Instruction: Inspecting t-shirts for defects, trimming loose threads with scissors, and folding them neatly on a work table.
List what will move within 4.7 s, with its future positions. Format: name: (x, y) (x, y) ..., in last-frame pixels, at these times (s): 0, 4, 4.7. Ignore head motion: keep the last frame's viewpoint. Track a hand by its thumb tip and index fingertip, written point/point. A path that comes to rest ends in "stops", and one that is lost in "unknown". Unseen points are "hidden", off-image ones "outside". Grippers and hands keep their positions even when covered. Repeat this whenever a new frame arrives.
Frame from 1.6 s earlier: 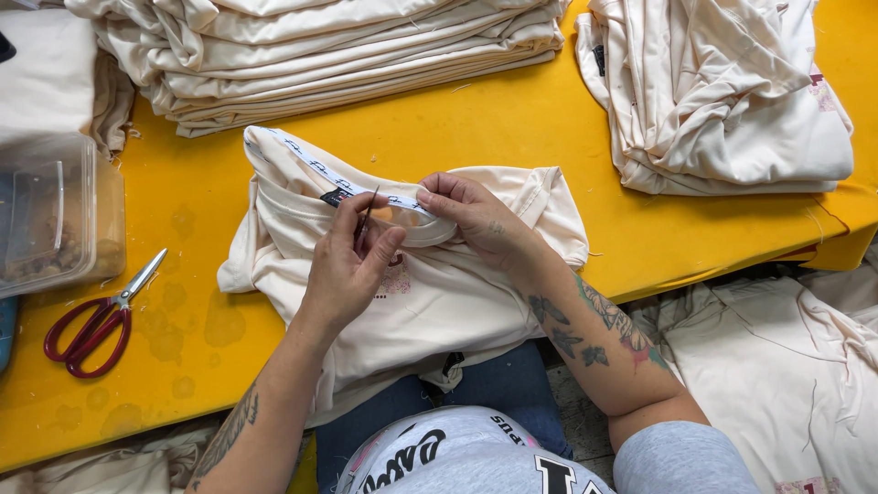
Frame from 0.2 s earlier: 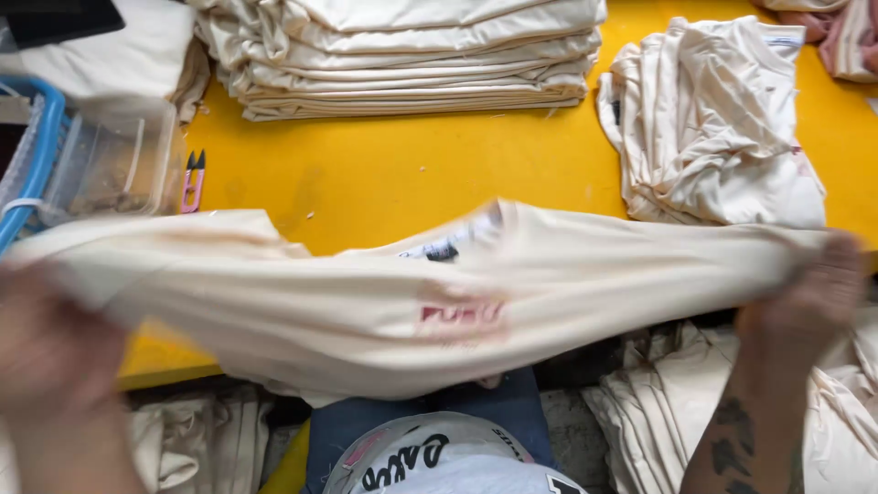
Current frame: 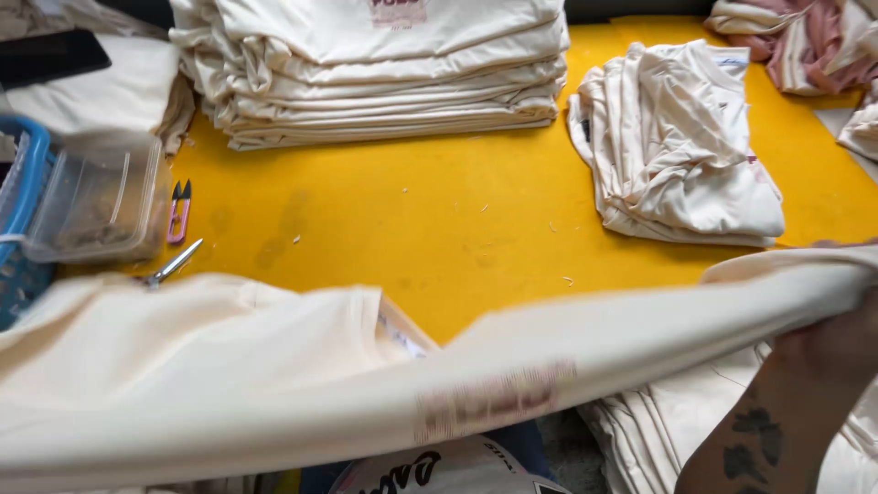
cream FUBU t-shirt: (412, 377) (362, 145) (373, 235)
right hand: outside/(850, 270) (667, 213)/(656, 194) (557, 168)/(575, 167)

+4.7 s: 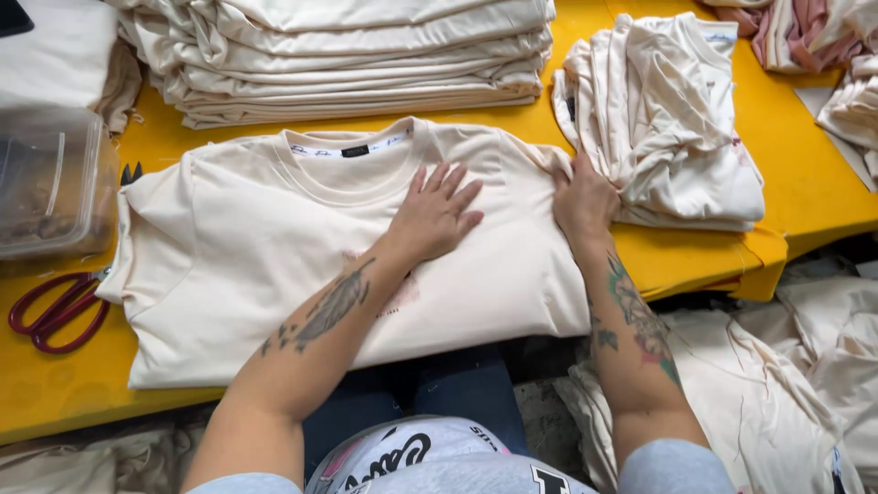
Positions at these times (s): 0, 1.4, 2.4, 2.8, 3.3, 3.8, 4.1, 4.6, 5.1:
left hand: (482, 217)/(477, 188) (445, 227)/(449, 217) (425, 249)/(428, 225) (418, 264)/(417, 263) (387, 229)/(388, 227) (289, 253)/(287, 211) (136, 287)/(104, 264) (203, 307)/(215, 282) (248, 295)/(260, 278)
right hand: (551, 172)/(569, 170) (505, 276)/(508, 267) (486, 278)/(494, 271) (461, 341)/(454, 324) (477, 241)/(466, 217) (543, 205)/(564, 185) (427, 220)/(428, 182) (291, 204)/(279, 186) (341, 237)/(345, 216)

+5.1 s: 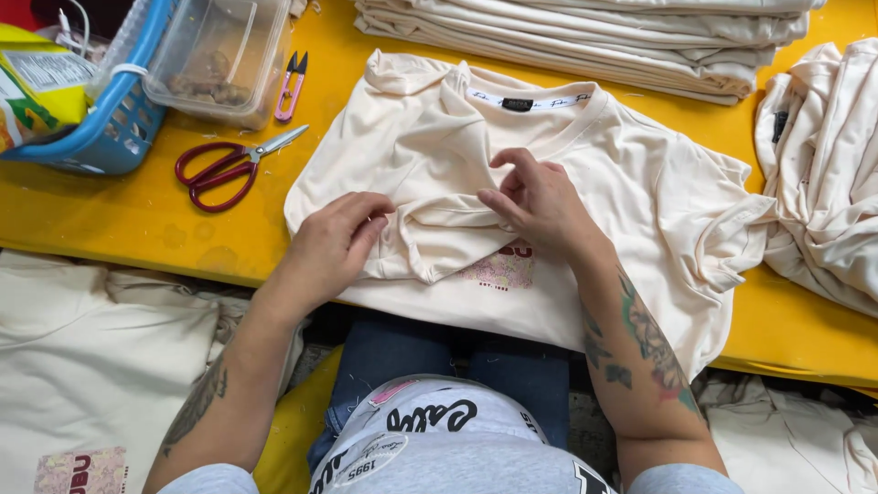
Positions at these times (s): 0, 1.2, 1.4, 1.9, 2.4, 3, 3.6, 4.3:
cream FUBU t-shirt: (514, 213) (518, 214) (523, 209) (508, 217) (498, 219) (510, 227) (506, 231) (506, 237)
left hand: (382, 222)/(397, 209) (475, 147)/(503, 129) (458, 134)/(477, 122) (364, 70)/(367, 62) (362, 21)/(362, 18) (504, 135)/(521, 107) (375, 68)/(375, 54) (364, 77)/(353, 71)
right hand: (482, 193)/(489, 171) (563, 320)/(567, 321) (563, 324)/(565, 317) (665, 210)/(673, 219) (721, 183)/(738, 173) (727, 186)/(745, 187) (736, 180)/(742, 176) (733, 181)/(731, 182)

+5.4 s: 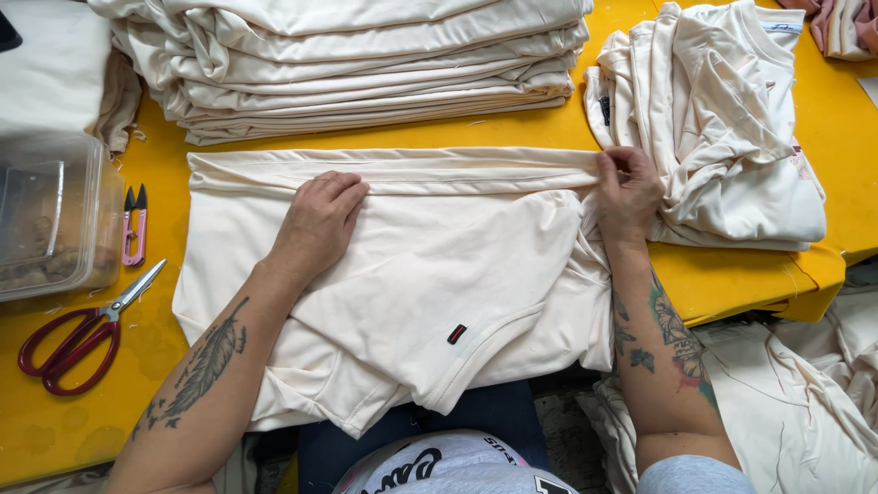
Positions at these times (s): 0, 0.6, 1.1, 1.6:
cream FUBU t-shirt: (405, 281) (396, 268) (411, 284) (429, 167)
left hand: (359, 204)/(367, 190) (382, 219)/(390, 208) (411, 206)/(412, 210) (186, 256)/(206, 231)
right hand: (599, 155)/(603, 155) (613, 123)/(602, 134) (410, 160)/(412, 142) outside

